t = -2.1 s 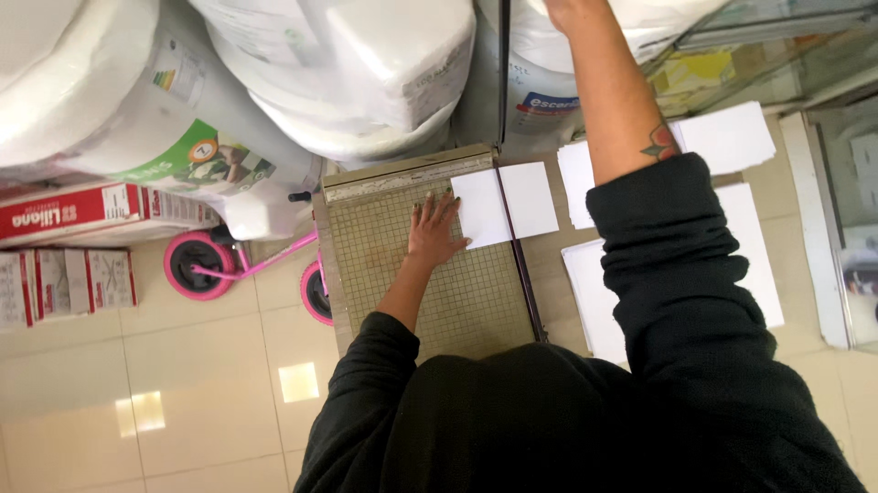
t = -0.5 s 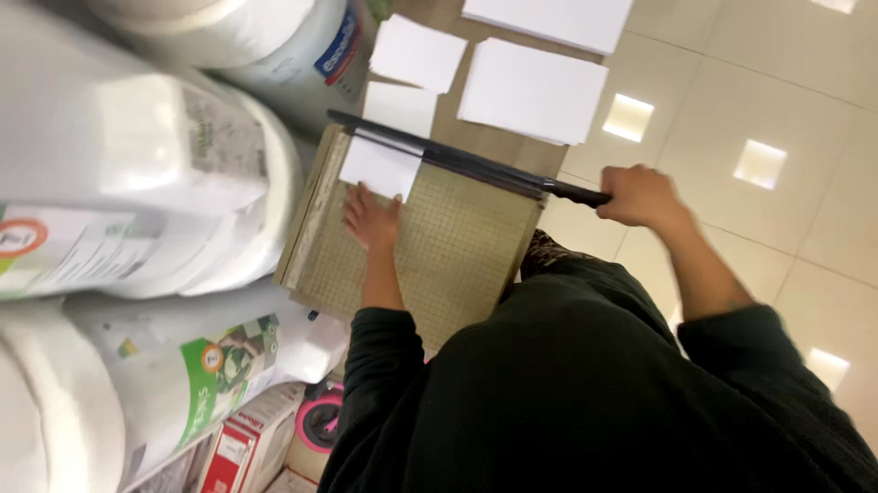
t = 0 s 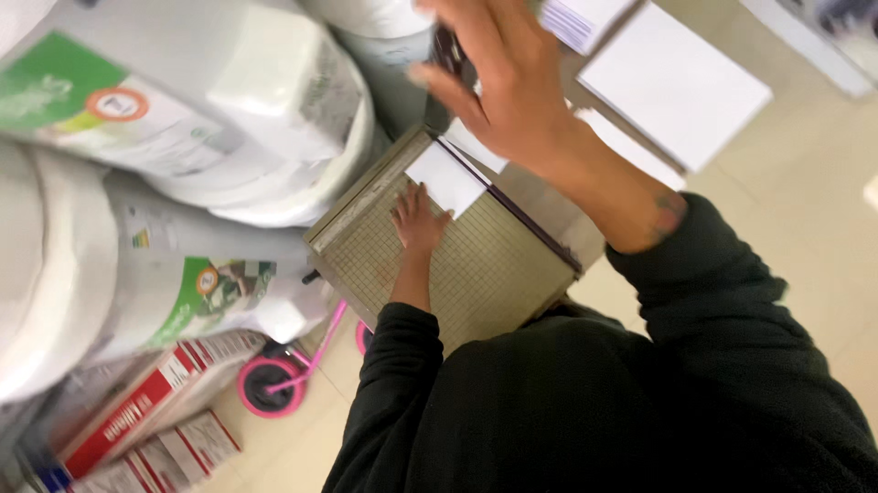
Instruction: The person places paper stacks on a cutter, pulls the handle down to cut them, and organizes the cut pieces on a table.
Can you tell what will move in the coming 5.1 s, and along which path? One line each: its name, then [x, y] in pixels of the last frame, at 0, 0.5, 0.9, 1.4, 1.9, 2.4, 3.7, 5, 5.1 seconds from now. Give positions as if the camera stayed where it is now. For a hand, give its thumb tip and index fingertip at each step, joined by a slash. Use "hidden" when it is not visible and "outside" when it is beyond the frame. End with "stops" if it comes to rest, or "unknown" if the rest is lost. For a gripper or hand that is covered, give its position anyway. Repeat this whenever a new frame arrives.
black paper cutter blade arm: [444, 68] [371, 26] [362, 29] stops
white paper sheets: [446, 179] [449, 177] [468, 170] [477, 153] [482, 133] [481, 133] [484, 132] [491, 128] [490, 125]
small stack of cut white paper: [527, 89] [527, 89] [527, 89] [527, 89] [527, 89] [517, 92] [510, 98] [502, 107] [499, 104]
left hand: [450, 210]/[421, 184] [456, 210]/[425, 182] [479, 201]/[445, 176] [485, 185]/[457, 154] [518, 122]/[483, 136] [511, 137]/[484, 137] [501, 128]/[478, 135] [480, 132]/[464, 146] [479, 132]/[463, 145]
right hand: [416, 62]/[426, 11] outside [461, 146]/[475, 124] [494, 152]/[499, 121] [500, 144]/[504, 124] [520, 133]/[520, 113] [513, 117]/[522, 86] [514, 106]/[531, 86] [512, 104]/[528, 89]

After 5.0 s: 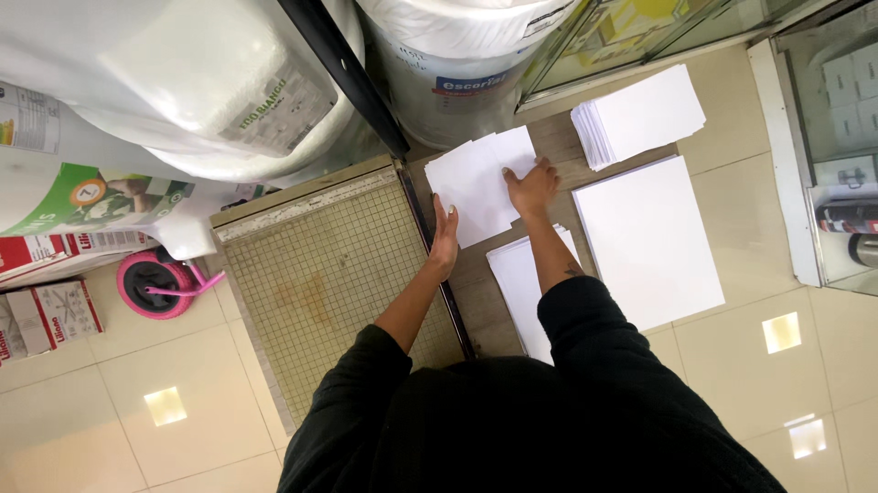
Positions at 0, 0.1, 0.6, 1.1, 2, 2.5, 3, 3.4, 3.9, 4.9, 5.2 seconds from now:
white paper sheets: [473, 189] [473, 186] [468, 185] [460, 186] [455, 181] [458, 183] [471, 174] [503, 188] [484, 169] [505, 168] [514, 167]
small stack of cut white paper: [491, 181] [490, 178] [470, 185] [458, 186] [453, 181] [458, 184] [472, 174] [504, 188] [484, 169] [506, 168] [514, 167]
left hand: [453, 204]/[437, 194] [453, 202]/[437, 193] [448, 201]/[436, 191] [446, 203]/[433, 192] [441, 200]/[430, 189] [447, 203]/[434, 192] [470, 203]/[435, 172] [483, 202]/[484, 185] [466, 196]/[459, 180] [482, 225]/[467, 189] [408, 302]/[389, 282]
right hand: [509, 172]/[536, 160] [508, 171]/[531, 164] [496, 175]/[526, 161] [468, 185]/[494, 171] [459, 193]/[486, 171] [463, 192]/[492, 176] [483, 191]/[489, 173] [511, 195]/[514, 166] [501, 191]/[509, 172] [520, 189]/[540, 164] [495, 268]/[504, 244]

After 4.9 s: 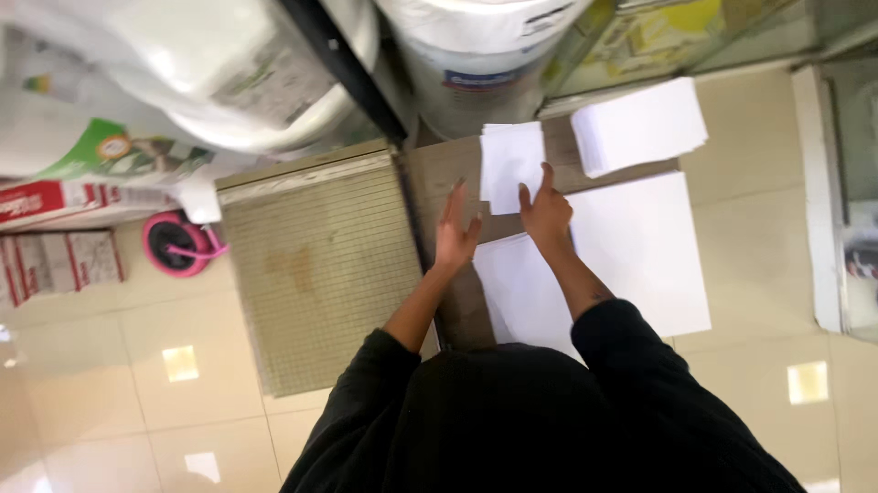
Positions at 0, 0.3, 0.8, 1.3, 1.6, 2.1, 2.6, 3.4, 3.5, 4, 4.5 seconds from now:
white paper sheets: hidden hidden [533, 292] [531, 286] [534, 289] [536, 266] [410, 232] [391, 208] [394, 206] [413, 202] [419, 201]
left hand: [478, 216]/[467, 179] [398, 282]/[382, 260] [459, 324]/[458, 295] [508, 361]/[511, 324] [513, 364]/[513, 322] [478, 275]/[460, 236] [355, 280]/[353, 267] [339, 255]/[329, 232] [344, 250]/[340, 227] [367, 240]/[358, 203] [369, 233]/[356, 196]
right hand: [523, 186]/[546, 164] [488, 261]/[500, 239] [542, 333]/[590, 320] [536, 341]/[586, 322] [542, 339]/[585, 321] [589, 293]/[595, 286] [467, 284]/[478, 256] [437, 242]/[461, 234] [438, 232]/[462, 226] [460, 218]/[468, 211] [466, 222]/[474, 214]

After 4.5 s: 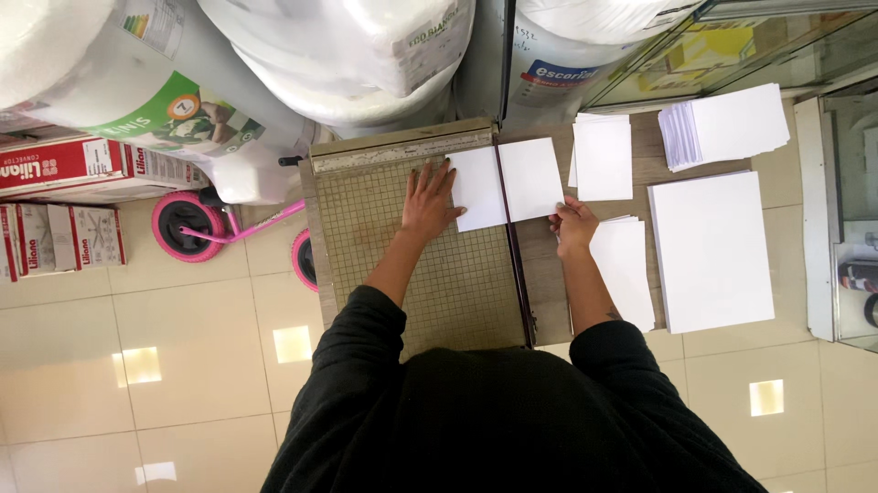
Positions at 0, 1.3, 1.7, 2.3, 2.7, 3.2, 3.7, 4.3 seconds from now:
black paper cutter blade arm: [508, 58] [508, 58] outside [548, 254] [517, 252] [530, 264] [530, 76] outside
white paper sheets: [505, 183] [506, 179] [501, 177] [500, 187] [482, 192] [480, 191] [472, 187] [478, 182]
right hand: [558, 205]/[563, 198] outside outside [585, 389]/[606, 370] [537, 407]/[552, 405] [552, 432]/[566, 428] [526, 64]/[537, 13] outside

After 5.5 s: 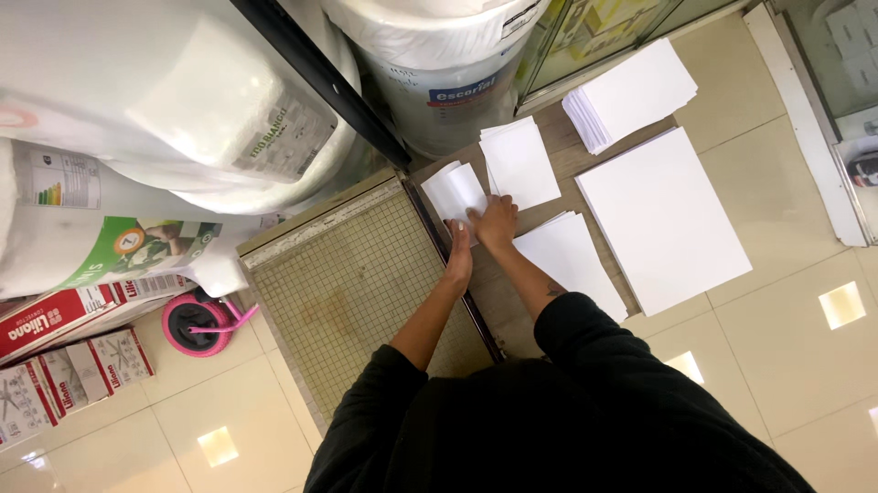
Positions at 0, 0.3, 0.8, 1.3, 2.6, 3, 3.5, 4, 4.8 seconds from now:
white paper sheets: [456, 196] [460, 196] [516, 168] stops
white paper sheets: hidden hidden [553, 282] [565, 276] [572, 288] [566, 289] [543, 300] [415, 302] [400, 248]
left hand: [461, 219]/[451, 216] [462, 215]/[456, 212] [521, 240]/[506, 218] [532, 319]/[536, 289] [467, 349]/[474, 330] [455, 353]/[462, 335] [439, 345]/[437, 322] [369, 325]/[368, 317] [374, 289]/[367, 281]
right hand: [469, 212]/[489, 200] [461, 210]/[481, 198] [531, 180]/[555, 164] [579, 301]/[618, 287] [588, 321]/[637, 309] [607, 318]/[624, 320] [611, 315]/[615, 316] [493, 271]/[510, 242] [458, 239]/[463, 226]

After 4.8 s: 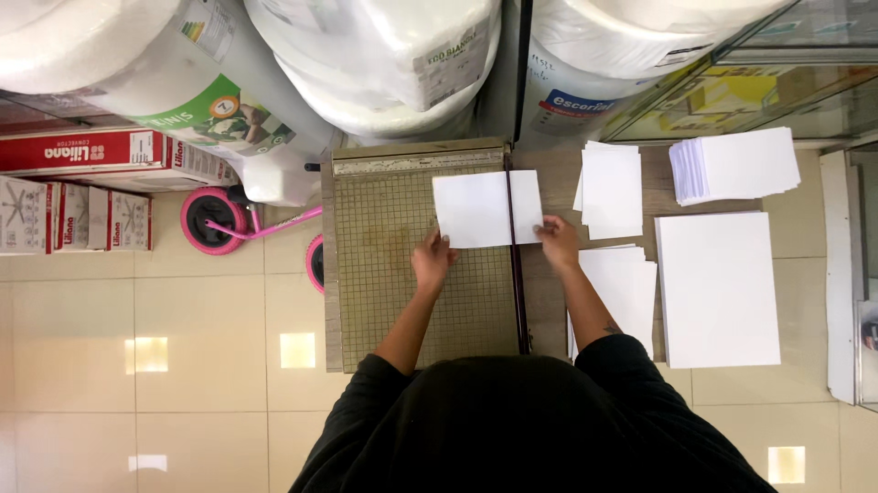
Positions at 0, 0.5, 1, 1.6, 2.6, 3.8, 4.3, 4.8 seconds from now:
black paper cutter blade arm: [523, 68] [523, 68] [523, 68] [523, 68] outside [519, 285] [514, 315] [500, 29]
white paper sheets: [487, 208] [507, 196] [506, 196] [513, 194] [506, 194] [477, 216] [475, 210] [470, 204]
left hand: [444, 237]/[438, 228] [464, 226]/[455, 187] [467, 225]/[460, 185] [472, 222]/[462, 182] [466, 219]/[456, 176] [460, 236]/[449, 195] [460, 231]/[452, 191] [458, 229]/[450, 187]
right hand: [533, 226]/[540, 218] [554, 219]/[558, 209] [570, 204]/[576, 196] [582, 86]/[589, 71] outside [524, 421]/[534, 412] [507, 398]/[536, 377] [507, 69]/[503, 0]

